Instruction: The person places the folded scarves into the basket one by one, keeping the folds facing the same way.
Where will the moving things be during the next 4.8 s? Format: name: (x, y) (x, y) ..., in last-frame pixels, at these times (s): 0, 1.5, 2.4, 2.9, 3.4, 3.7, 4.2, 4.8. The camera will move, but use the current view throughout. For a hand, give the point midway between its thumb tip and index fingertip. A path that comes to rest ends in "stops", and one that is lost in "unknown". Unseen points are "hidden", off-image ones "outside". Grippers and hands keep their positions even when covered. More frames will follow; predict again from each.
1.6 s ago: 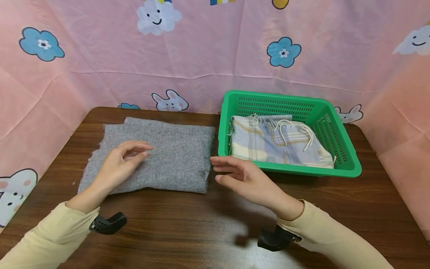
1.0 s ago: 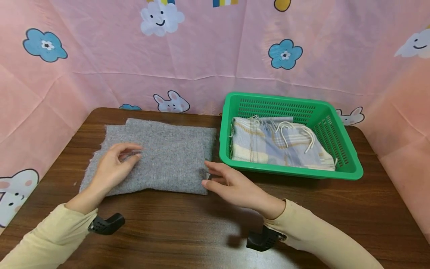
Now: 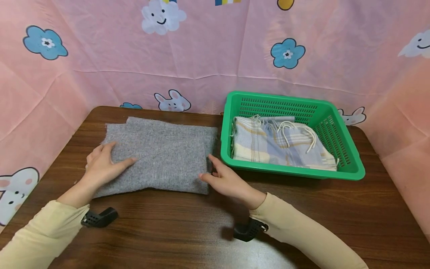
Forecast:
right hand: (198, 163) (198, 163) (186, 164) (185, 161) (185, 162) (186, 163) (186, 161) (186, 158)

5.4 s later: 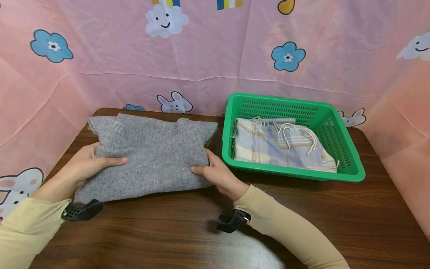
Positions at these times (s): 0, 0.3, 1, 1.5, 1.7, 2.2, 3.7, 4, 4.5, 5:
folded gray scarf: (151, 157) (150, 155) (148, 151) (148, 148) (148, 146) (152, 143) (165, 134) (171, 131) (180, 128) (188, 127)
left hand: (117, 152) (116, 151) (116, 149) (114, 144) (114, 141) (115, 137) (127, 125) (131, 122) (131, 115) (137, 114)
right hand: (187, 157) (187, 155) (187, 152) (189, 149) (190, 148) (199, 144) (211, 135) (214, 133) (225, 133) (232, 132)

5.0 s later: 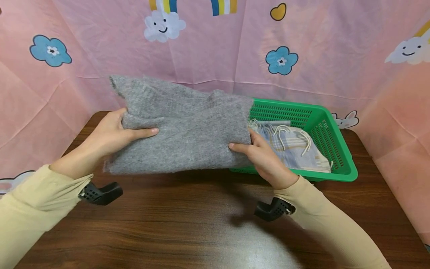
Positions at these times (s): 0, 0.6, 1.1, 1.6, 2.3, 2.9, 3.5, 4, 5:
folded gray scarf: (185, 129) (193, 128) (202, 125) (211, 125) (226, 123) (239, 123) (250, 123) (261, 126) (278, 128)
left hand: (135, 116) (143, 114) (156, 112) (165, 111) (183, 111) (191, 108) (208, 111) (216, 111) (232, 109)
right hand: (228, 133) (234, 132) (242, 130) (248, 130) (260, 128) (271, 126) (281, 127) (291, 129) (307, 131)

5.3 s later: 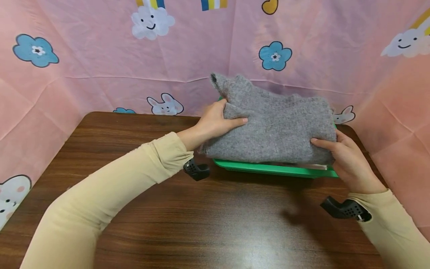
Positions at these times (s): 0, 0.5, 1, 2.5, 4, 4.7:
folded gray scarf: (277, 126) (282, 128) (286, 129) (283, 134) (279, 136) (278, 136)
right hand: (306, 129) (309, 131) (312, 131) (312, 133) (316, 137) (315, 142)

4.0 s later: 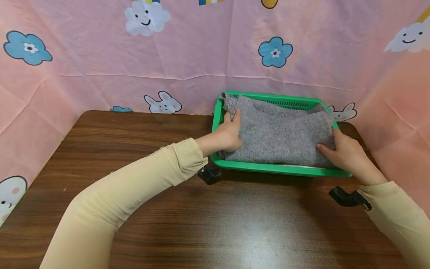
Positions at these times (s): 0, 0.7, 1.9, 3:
right hand: (317, 135) (316, 141) (313, 147) (316, 135)

